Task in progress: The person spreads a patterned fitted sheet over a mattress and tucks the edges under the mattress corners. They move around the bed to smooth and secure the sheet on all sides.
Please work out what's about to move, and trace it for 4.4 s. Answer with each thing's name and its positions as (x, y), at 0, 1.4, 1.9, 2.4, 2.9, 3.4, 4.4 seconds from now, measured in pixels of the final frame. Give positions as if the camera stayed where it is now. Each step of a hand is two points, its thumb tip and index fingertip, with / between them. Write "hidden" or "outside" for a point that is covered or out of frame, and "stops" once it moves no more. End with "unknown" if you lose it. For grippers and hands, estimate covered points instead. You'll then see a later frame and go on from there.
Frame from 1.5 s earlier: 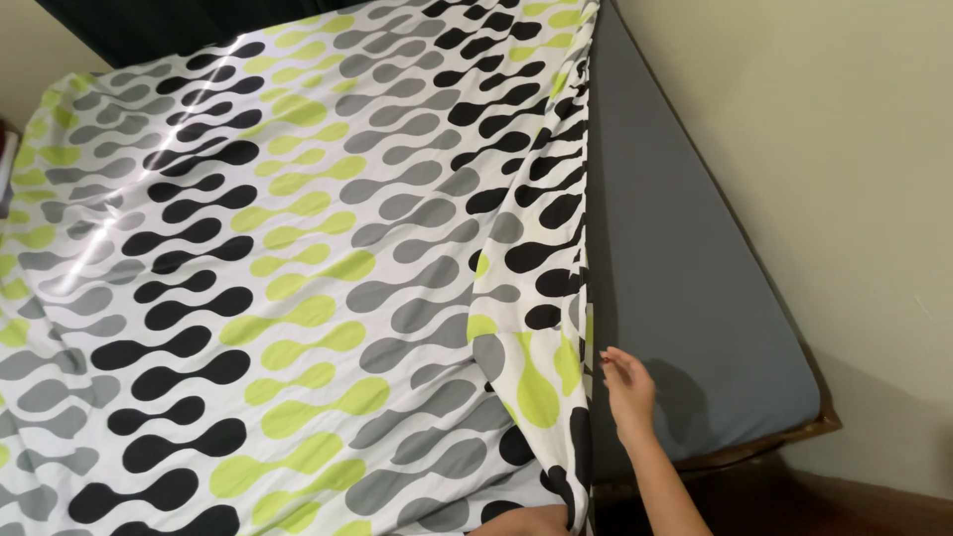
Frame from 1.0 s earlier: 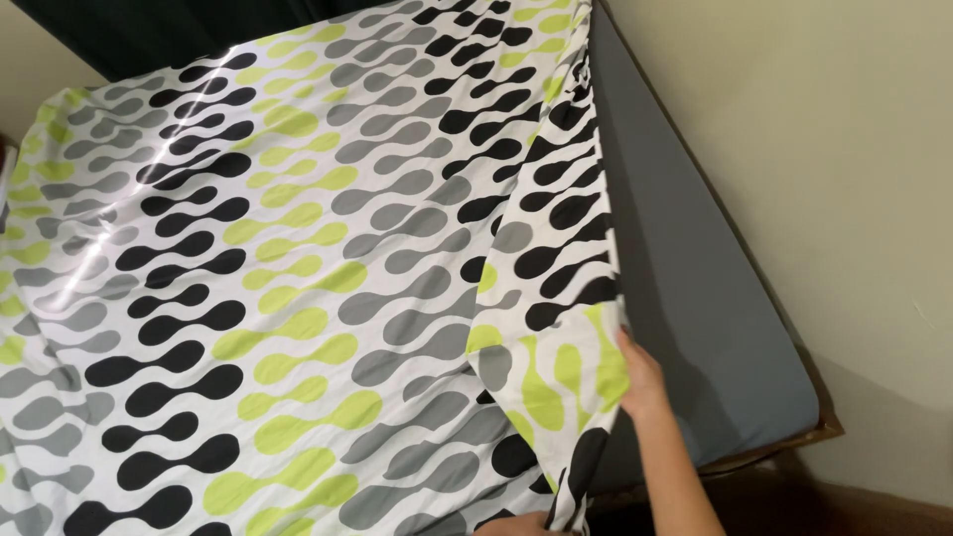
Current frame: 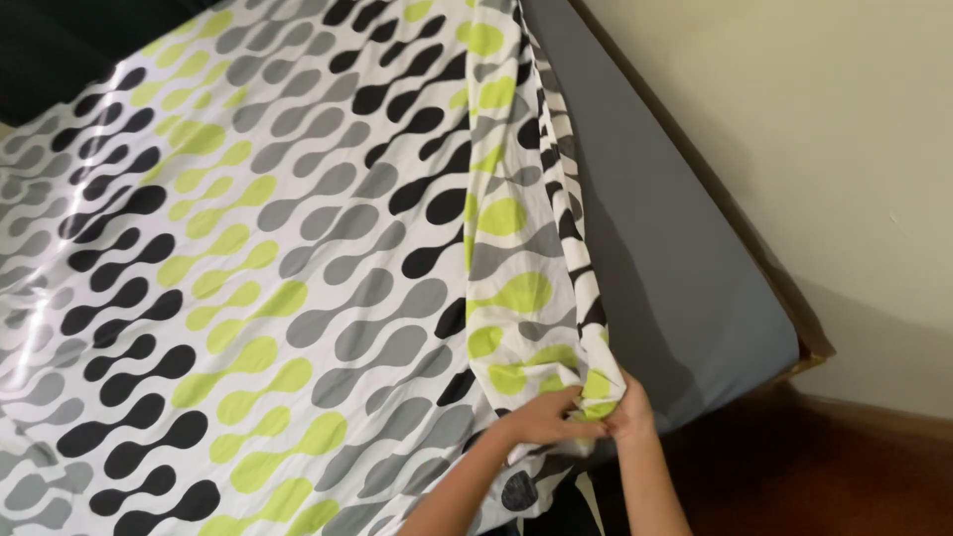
white fitted sheet with black, gray and lime pattern: (313, 283) (452, 217) (492, 218) (502, 222) (548, 193) (570, 184) (639, 183)
right hand: (617, 359)/(595, 351) (770, 355)/(793, 339) (798, 351)/(800, 346) (785, 352)/(785, 345) (779, 368)/(794, 371) (778, 356)/(783, 359) (814, 360)/(807, 357)

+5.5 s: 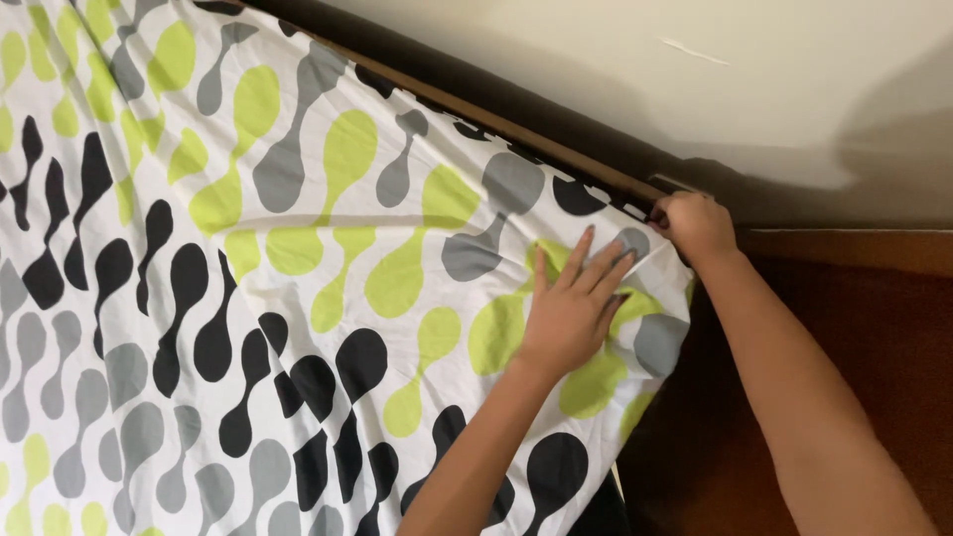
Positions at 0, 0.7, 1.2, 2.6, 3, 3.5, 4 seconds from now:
white fitted sheet with black, gray and lime pattern: (305, 290) (328, 288) (325, 279) (342, 280) (355, 277) (334, 271) (334, 271)
left hand: (620, 300)/(628, 254) (664, 258)/(648, 222) (637, 230)/(646, 229) (647, 236)/(634, 244) (612, 234)/(609, 208) (528, 307)/(483, 267) (523, 309)/(481, 267)
right hand: (659, 226)/(657, 220) (660, 232)/(657, 251) (676, 256)/(662, 245) (637, 281)/(632, 274) (637, 250)/(626, 258) (652, 215)/(638, 234) (627, 214)/(622, 226)

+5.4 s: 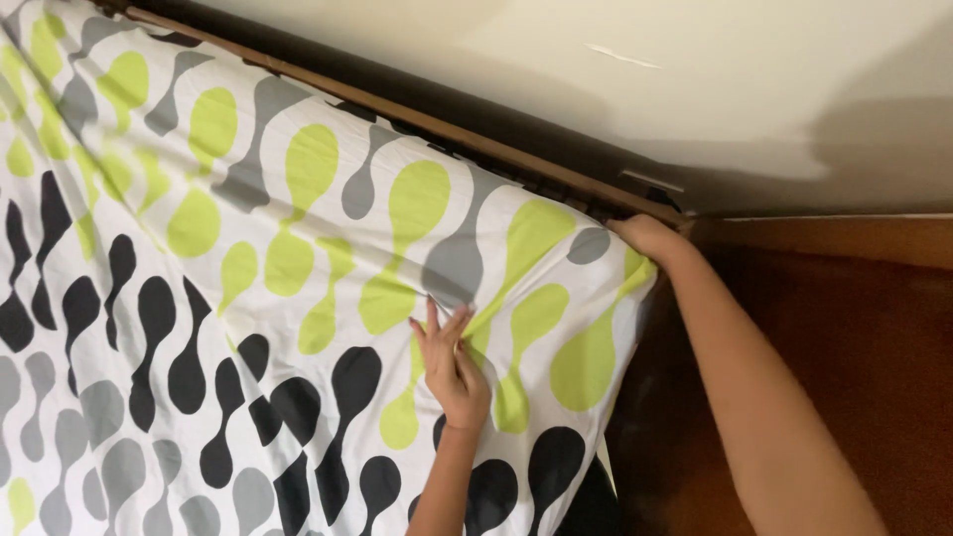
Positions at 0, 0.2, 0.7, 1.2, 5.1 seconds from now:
white fitted sheet with black, gray and lime pattern: (298, 305) (294, 307) (281, 304) (278, 302) (267, 368)
left hand: (463, 338)/(466, 308) (461, 352)/(475, 330) (512, 402)/(501, 366) (534, 406)/(507, 362) unknown
right hand: (608, 224)/(617, 244) (612, 224)/(613, 241) (604, 228)/(605, 228) (613, 240)/(614, 242) (654, 359)/(640, 336)

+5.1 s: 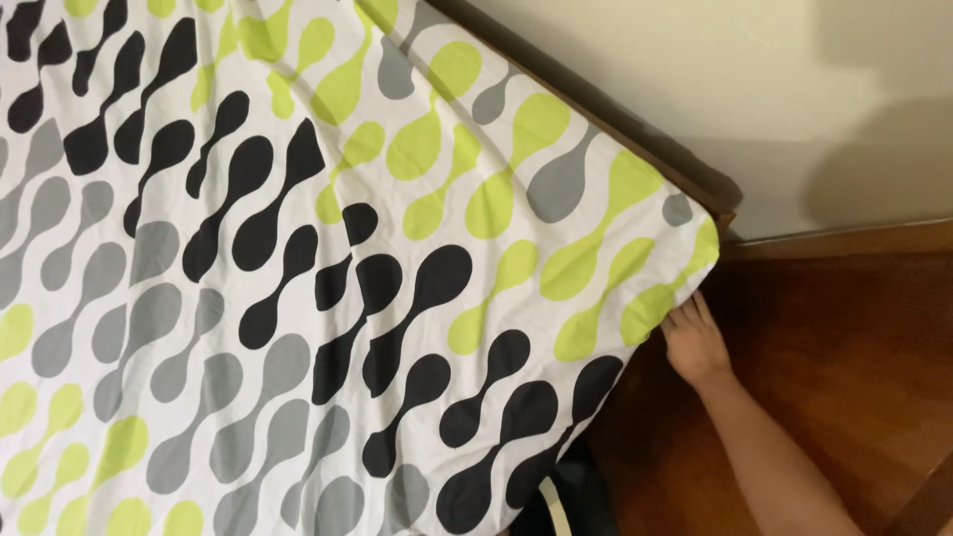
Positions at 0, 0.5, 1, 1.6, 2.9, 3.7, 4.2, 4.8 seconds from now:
white fitted sheet with black, gray and lime pattern: (320, 261) (323, 267) (310, 279) (317, 265) (412, 196) (441, 170) (419, 198) (358, 220)
right hand: (673, 329)/(664, 309) (658, 310)/(646, 283) (669, 312)/(672, 295) (666, 197)/(664, 200) (708, 241)/(675, 242) (746, 224)/(735, 216) (718, 214)/(689, 214) (675, 348)/(673, 318)

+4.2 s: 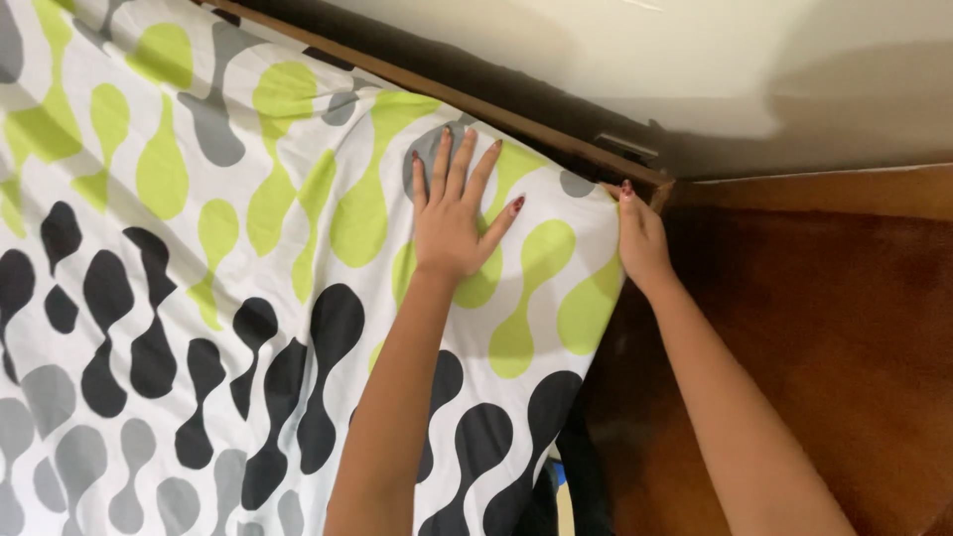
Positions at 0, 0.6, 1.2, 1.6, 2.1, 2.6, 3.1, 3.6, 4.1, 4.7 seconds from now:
white fitted sheet with black, gray and lime pattern: (283, 283) (227, 325) (281, 351) (283, 338) (288, 348) (294, 361) (277, 406) (276, 410) (271, 440) (262, 447)
left hand: (514, 201)/(492, 140) (516, 486)/(516, 471) (613, 415)/(575, 384) (611, 407)/(573, 384) (581, 474)/(557, 436) (584, 433)/(560, 418) (543, 519)/(523, 484) (487, 525)/(510, 519) outside/(507, 535) outside/(502, 528)
right hand: (627, 191)/(601, 189) (617, 338)/(608, 307) (620, 301)/(606, 288) (623, 311)/(603, 296) (654, 282)/(634, 266) (624, 261)/(614, 228) (599, 357)/(591, 332) (614, 331)/(592, 298) (590, 383)/(588, 344) (598, 347)/(599, 332)

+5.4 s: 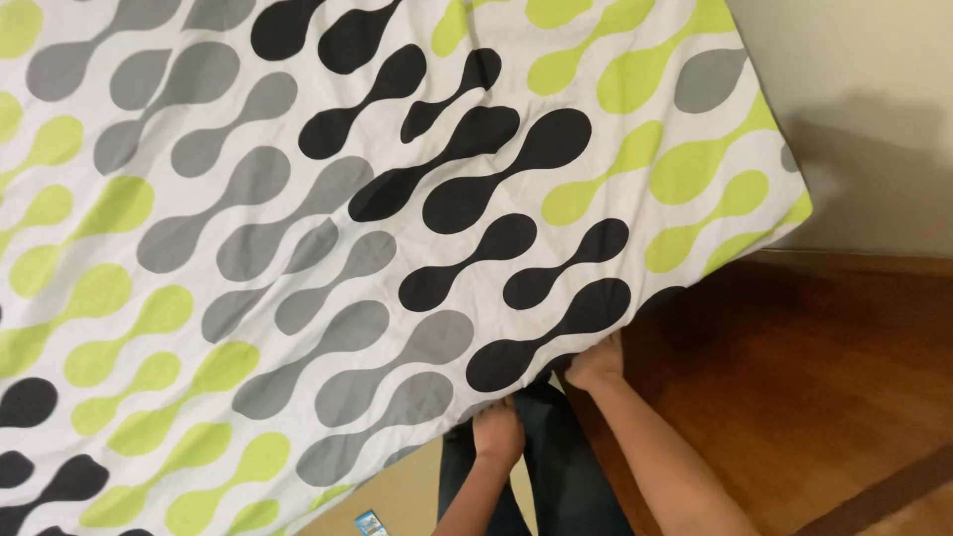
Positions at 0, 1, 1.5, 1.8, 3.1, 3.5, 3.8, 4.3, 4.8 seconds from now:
white fitted sheet with black, gray and lime pattern: (357, 223) (352, 274) (319, 293) (314, 294) (332, 283) (348, 299) (349, 297) (302, 332) (287, 359)
left hand: (515, 419)/(504, 390) (503, 415)/(488, 392) (438, 468)/(430, 429) (437, 459)/(432, 428) (447, 442)/(436, 421) (424, 426)/(423, 418) (432, 429)/(425, 416) (442, 465)/(411, 437) (375, 491)/(360, 464)
right hand: (579, 366)/(583, 327) (552, 375)/(542, 344) (532, 399)/(528, 379) (510, 407)/(507, 379) (590, 367)/(587, 340) (586, 353)/(583, 331) (570, 358)/(577, 339) (469, 445)/(444, 422) (430, 462)/(410, 429)

